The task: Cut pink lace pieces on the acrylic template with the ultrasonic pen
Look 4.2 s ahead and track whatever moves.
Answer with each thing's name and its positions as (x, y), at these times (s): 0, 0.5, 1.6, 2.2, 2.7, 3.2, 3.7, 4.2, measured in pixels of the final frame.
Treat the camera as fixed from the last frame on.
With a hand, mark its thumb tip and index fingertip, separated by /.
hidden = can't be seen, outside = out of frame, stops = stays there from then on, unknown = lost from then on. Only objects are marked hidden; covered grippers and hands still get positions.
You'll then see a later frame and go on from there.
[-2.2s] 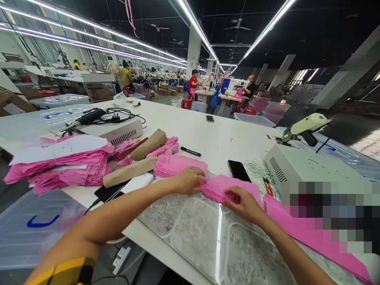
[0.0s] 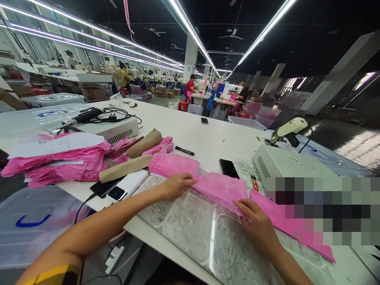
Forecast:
sheer pink lace piece: (220, 191) (192, 218) (181, 208) (181, 208) (181, 208) (185, 212) (202, 216) (202, 216)
sheer pink lace piece: hidden (222, 187) (260, 193) (260, 238) (280, 265) (290, 272) stops
plain pink fabric piece: hidden hidden hidden hidden hidden hidden (296, 222) (285, 214)
left hand: (189, 185)/(197, 183) (174, 198)/(185, 199) (237, 211)/(234, 210) (243, 259)/(247, 243) (245, 272)/(249, 256) (214, 244)/(219, 223) (260, 212)/(259, 209) (265, 211)/(263, 204)
right hand: (242, 213)/(231, 201) (215, 202)/(211, 199) (295, 201)/(294, 203) (296, 261)/(291, 260) unknown

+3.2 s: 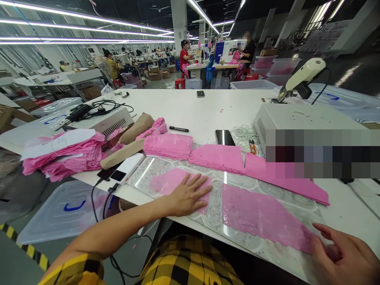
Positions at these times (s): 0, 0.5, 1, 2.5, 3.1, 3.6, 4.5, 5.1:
plain pink fabric piece: hidden (285, 177) (275, 171) (260, 196) (257, 211) stops
left hand: (204, 205)/(210, 188) (250, 173)/(249, 171) (256, 172)/(255, 166) (241, 199)/(238, 201) (237, 221)/(232, 220) (234, 223)/(230, 222) (228, 215)/(228, 222) (227, 215)/(229, 223)
right hand: (311, 231)/(311, 221) (320, 211)/(317, 208) (289, 185)/(284, 184) (291, 217)/(279, 211) (295, 237)/(279, 231) (294, 242)/(280, 232) (277, 239)/(267, 231) (279, 240)/(267, 230)

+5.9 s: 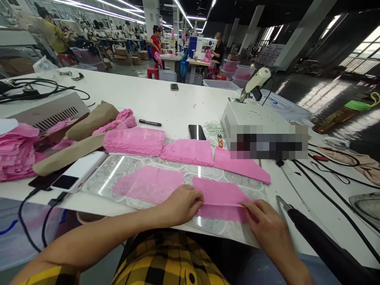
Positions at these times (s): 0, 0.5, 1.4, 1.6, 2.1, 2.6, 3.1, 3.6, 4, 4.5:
plain pink fabric piece: (220, 193) (174, 180) (165, 190) (165, 190) (162, 191) (160, 190) (158, 188) (151, 178) stops
plain pink fabric piece: hidden (201, 208) (201, 208) (201, 208) (201, 208) (201, 208) (201, 208) (217, 198) (232, 197) (238, 200)
left hand: (199, 203)/(201, 208) (165, 160)/(177, 177) (145, 180)/(145, 186) (141, 181)/(148, 179) (133, 183)/(146, 171) (130, 196)/(143, 198) (136, 199)/(150, 197) (196, 212)/(205, 206) (216, 217)/(225, 207) (240, 219)/(249, 210)
right hand: (248, 208)/(241, 203) (174, 170)/(167, 172) (187, 177)/(189, 181) (186, 175)/(187, 179) (182, 183)/(183, 182) (178, 195)/(178, 188) (188, 189)/(187, 183) (245, 210)/(242, 204) (262, 220)/(257, 209) (275, 230)/(269, 216)

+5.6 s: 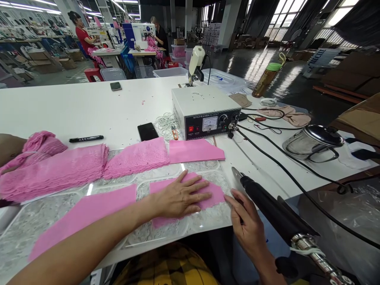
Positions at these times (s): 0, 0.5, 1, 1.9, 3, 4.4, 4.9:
black ultrasonic pen: (272, 208) (273, 211) (310, 208) (307, 218) (294, 201) (242, 176) (235, 177)
left hand: (202, 211)/(212, 196) (202, 211)/(213, 196) (202, 213)/(212, 197) (203, 214)/(212, 197) (203, 215)/(213, 197) (158, 239)/(164, 212) (159, 241)/(163, 215)
right hand: (233, 207)/(223, 196) (248, 203)/(277, 189) (310, 201)/(297, 182) (310, 209)/(293, 203) (285, 196)/(278, 188) (228, 170)/(225, 164) (231, 174)/(229, 168)

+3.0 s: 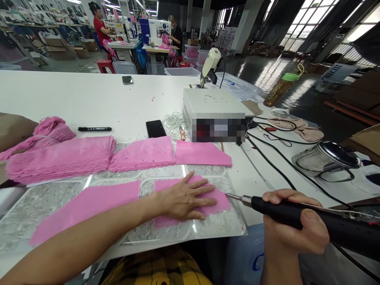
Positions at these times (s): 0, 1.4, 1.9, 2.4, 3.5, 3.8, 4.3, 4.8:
black ultrasonic pen: (309, 220) (255, 187) (246, 186) (223, 186) (186, 183) (189, 184) (190, 191) (193, 191)
left hand: (206, 221)/(217, 203) (158, 238)/(167, 211) (159, 241)/(166, 214) (156, 247)/(162, 215) (159, 245)/(161, 214) (161, 253)/(160, 219) (157, 270)/(159, 234) (154, 274)/(157, 237)
right hand: (300, 214)/(292, 204) (240, 179)/(238, 172) (243, 183)/(240, 176) (226, 183)/(226, 177) (173, 177)/(172, 173) (177, 178)/(175, 172) (178, 186)/(176, 180) (183, 185)/(180, 180)

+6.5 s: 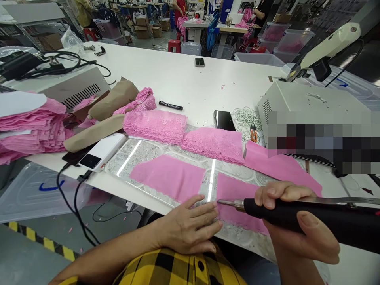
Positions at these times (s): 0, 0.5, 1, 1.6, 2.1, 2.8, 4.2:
black ultrasonic pen: (315, 219) (329, 221) (358, 217) (346, 209) outside outside outside
left hand: (217, 255)/(220, 226) (208, 226)/(217, 212) (231, 206)/(230, 187) (228, 205)/(228, 186) (228, 202)/(227, 185) (223, 199)/(226, 185) (222, 197)/(227, 183)
right hand: (303, 213)/(285, 200) (325, 211)/(307, 198) (324, 197)/(320, 187) (310, 189)/(307, 185) (364, 209)/(356, 201) outside outside

